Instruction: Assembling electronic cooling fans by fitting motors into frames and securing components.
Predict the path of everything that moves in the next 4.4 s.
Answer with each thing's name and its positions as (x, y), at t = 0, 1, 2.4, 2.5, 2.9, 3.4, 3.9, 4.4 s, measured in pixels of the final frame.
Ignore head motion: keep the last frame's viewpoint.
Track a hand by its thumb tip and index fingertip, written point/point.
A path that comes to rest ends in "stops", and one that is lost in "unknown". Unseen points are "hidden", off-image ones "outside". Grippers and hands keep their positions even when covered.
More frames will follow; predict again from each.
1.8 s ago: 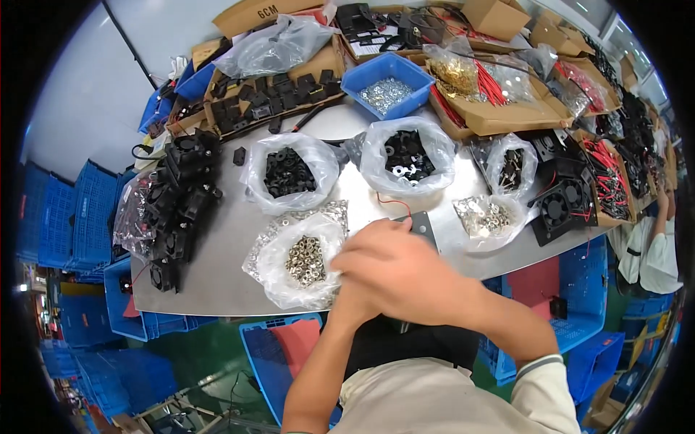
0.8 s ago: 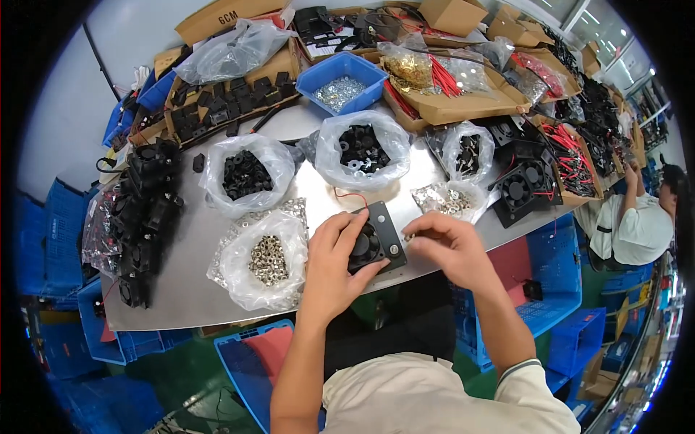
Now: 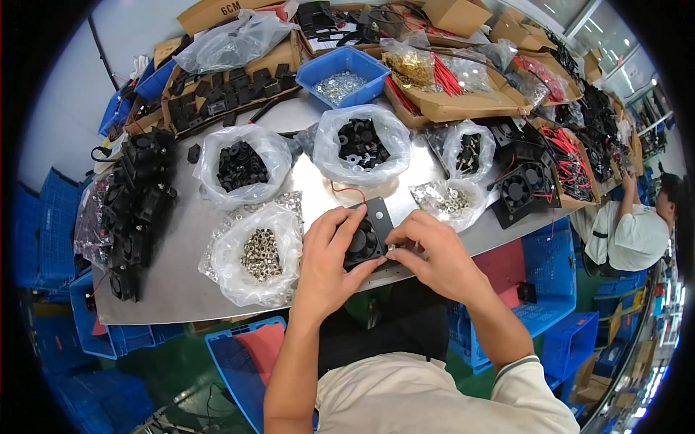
black cooling fan on metal bracket: (363, 234) (368, 236) (175, 170) (165, 190) (156, 248) (165, 275) stops
black cooling fan on metal bracket: (515, 194) (515, 194) (515, 194) (515, 194) (515, 194) (515, 194) (501, 198) (505, 206)
left hand: (378, 261)/(362, 208) (372, 262)/(362, 209) (202, 196)/(171, 149) (182, 211)/(156, 175) (154, 267)/(141, 233) (189, 277)/(176, 247) (286, 311)/(282, 286) (432, 298)/(441, 274)
right hand: (394, 254)/(393, 242) (395, 268)/(386, 239) (427, 245)/(421, 232) (426, 249)/(421, 237) (436, 256)/(431, 243) (517, 201)/(517, 191) (504, 200)/(527, 186) (516, 203)/(527, 203)

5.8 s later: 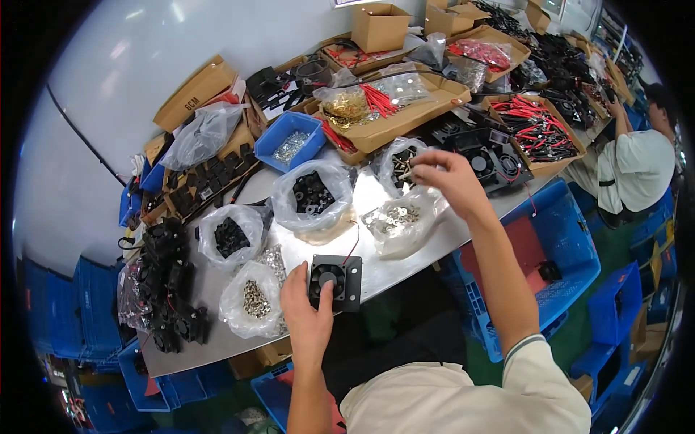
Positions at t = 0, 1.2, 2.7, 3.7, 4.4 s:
black cooling fan on metal bracket: (335, 283) (354, 265) stops
black-capped terminal bolt: (410, 171) (342, 289) (309, 291) (309, 297) (344, 293)
left hand: (329, 285)/(307, 265) (341, 297)/(338, 282) (308, 297)/(299, 285) (312, 307)/(306, 289) (348, 308)/(342, 287)
right hand: (415, 176)/(411, 168) (354, 293)/(351, 286) (319, 295)/(311, 283) (329, 184)/(324, 176) (352, 288)/(342, 279)

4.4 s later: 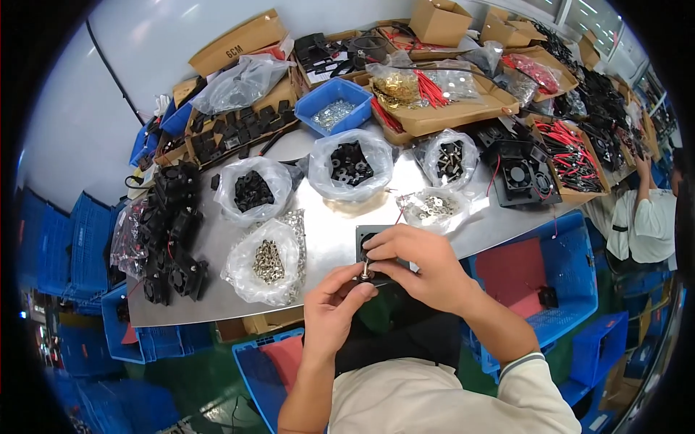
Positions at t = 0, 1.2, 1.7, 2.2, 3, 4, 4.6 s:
black-capped terminal bolt: (365, 272) (351, 293) (356, 310) (359, 295) (349, 284) (543, 87) (462, 176)
black plastic washer: hidden (350, 277) (358, 294) (375, 271) (348, 282) hidden hidden
left hand: (367, 289)/(364, 266) (352, 309)/(348, 286) (357, 323)/(356, 303) (359, 308)/(358, 287) (353, 302)/(345, 282) (480, 337)/(508, 351) (461, 348)/(476, 307)
right hand: (379, 268)/(372, 256) (365, 284)/(353, 270) (371, 304)/(362, 297) (383, 280)/(378, 262) (362, 298)/(350, 279) (528, 84)/(523, 57) (448, 180)/(446, 153)

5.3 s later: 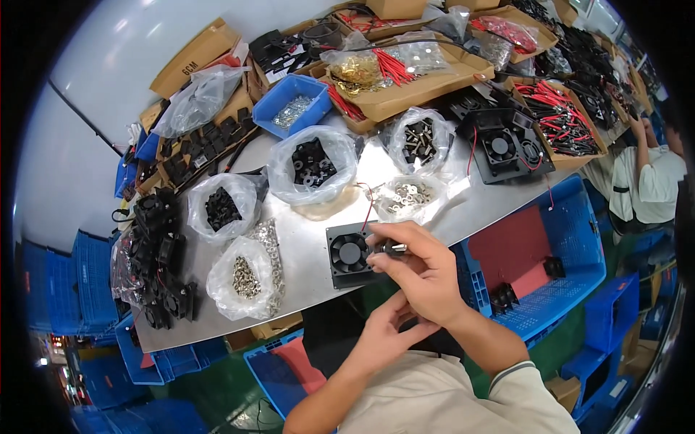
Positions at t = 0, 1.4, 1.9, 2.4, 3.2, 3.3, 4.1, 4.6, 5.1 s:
black cooling fan on metal bracket: (355, 254) (338, 251) (344, 256) (338, 255) (339, 252) stops
left hand: (434, 330)/(431, 295) (356, 270)/(348, 233) (361, 267)/(354, 240) (357, 269)/(349, 235) (353, 271)/(345, 233) (352, 271)/(344, 233) (354, 270)/(346, 232) (353, 270)/(345, 241) (351, 272)/(343, 235)
right hand: (383, 261)/(375, 225) (382, 235)/(372, 225) (244, 204)/(245, 202) (311, 218)/(306, 209) (389, 221)/(387, 217) (402, 196)/(402, 190) (371, 253)/(371, 247) (304, 266)/(295, 258) (259, 285)/(253, 276)

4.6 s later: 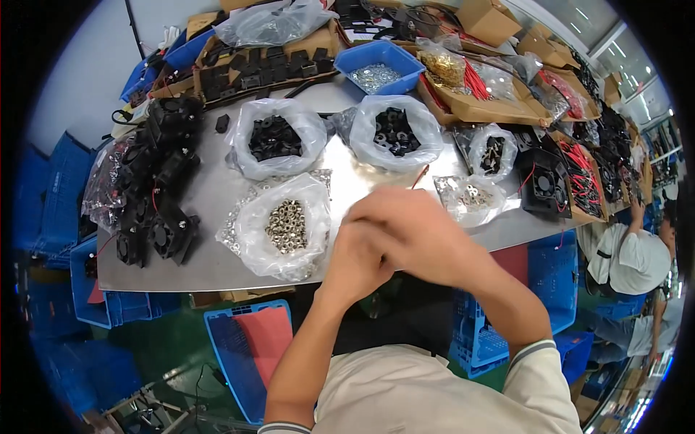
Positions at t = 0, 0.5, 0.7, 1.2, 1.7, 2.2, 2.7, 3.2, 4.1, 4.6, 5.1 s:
left hand: (400, 250)/(402, 218) (395, 251)/(405, 211) (402, 249)/(408, 214) (401, 250)/(414, 209) (399, 251)/(413, 209) (397, 249)/(411, 208) (398, 251)/(410, 209) (398, 250)/(412, 208) (397, 252)/(408, 209) (394, 251)/(404, 209) (399, 250)/(410, 209)
right hand: (367, 232)/(354, 220) (290, 241)/(283, 229) (407, 207)/(401, 192) (432, 243)/(427, 231) (430, 243)/(425, 232) (410, 271)/(402, 262) (432, 243)/(424, 232) (427, 245)/(424, 232) (423, 264)/(432, 244) (412, 269)/(413, 253) (426, 256)/(419, 228)

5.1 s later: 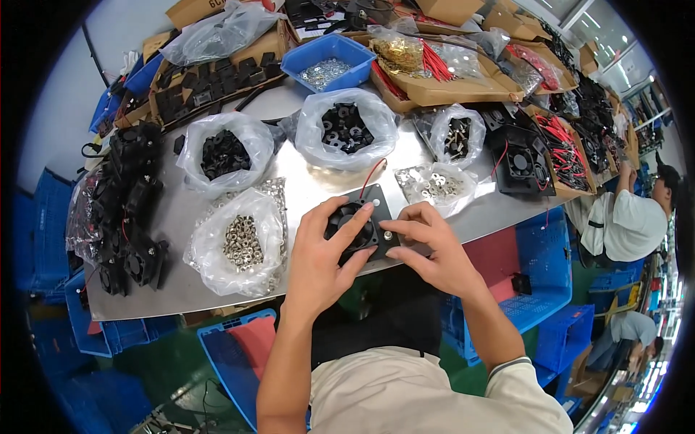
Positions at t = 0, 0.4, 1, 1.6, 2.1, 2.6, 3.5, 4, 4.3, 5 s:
black cooling fan on metal bracket: (362, 226) (360, 226) (365, 224) (107, 209) hidden hidden hidden hidden hidden hidden
black fan bracket with grille: (508, 139) (508, 139) (508, 139) (508, 139) (502, 140) (366, 259) (344, 236) (345, 222) stops
black-capped terminal bolt: hidden hidden hidden hidden hidden hidden hidden (389, 239) (371, 250) (368, 252)
left hand: (366, 252)/(370, 208) (364, 252)/(368, 207) (371, 248)/(371, 203) (105, 228)/(94, 198) (171, 244)/(160, 207) (296, 221)/(359, 196) (335, 199)/(337, 185) (388, 256)/(384, 221) (359, 263)/(356, 241) (356, 261)/(354, 241)
right hand: (394, 255)/(383, 227) (394, 252)/(387, 227) (402, 250)/(398, 217) (415, 245)/(411, 234) (518, 144)/(516, 130) (429, 242)/(423, 238) (436, 142)/(439, 131) (413, 242)/(407, 227) (379, 260)/(376, 242) (380, 259)/(378, 243)

